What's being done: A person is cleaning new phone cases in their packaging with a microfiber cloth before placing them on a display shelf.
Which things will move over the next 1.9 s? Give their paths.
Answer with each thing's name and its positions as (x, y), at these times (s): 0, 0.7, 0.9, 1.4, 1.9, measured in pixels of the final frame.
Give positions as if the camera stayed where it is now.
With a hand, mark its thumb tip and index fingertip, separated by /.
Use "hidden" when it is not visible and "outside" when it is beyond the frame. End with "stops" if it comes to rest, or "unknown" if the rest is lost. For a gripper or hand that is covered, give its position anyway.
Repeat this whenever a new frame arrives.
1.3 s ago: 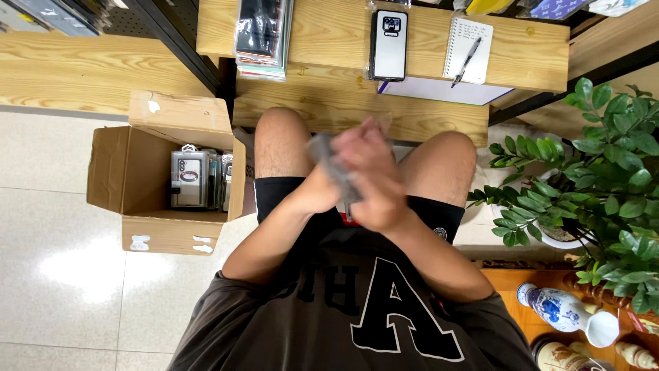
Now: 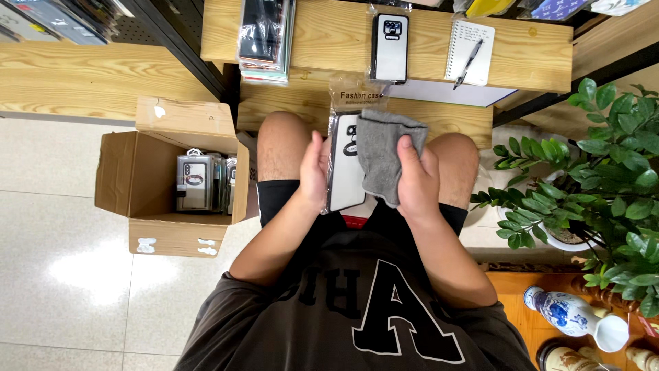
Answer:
clear black-edged phone case in plastic packaging: (348, 157) (342, 138) (330, 142) (342, 120) (347, 112)
gray microfiber cloth: (386, 155) (338, 179) (331, 215) (389, 171) (380, 177)
left hand: (327, 131)/(352, 129) (309, 132)/(356, 125) (308, 134)/(336, 92) (309, 104)/(348, 68) (320, 85)/(358, 80)
right hand: (401, 135)/(389, 139) (329, 202)/(309, 178) (329, 226)/(311, 217) (398, 155)/(396, 149) (389, 160)/(384, 171)

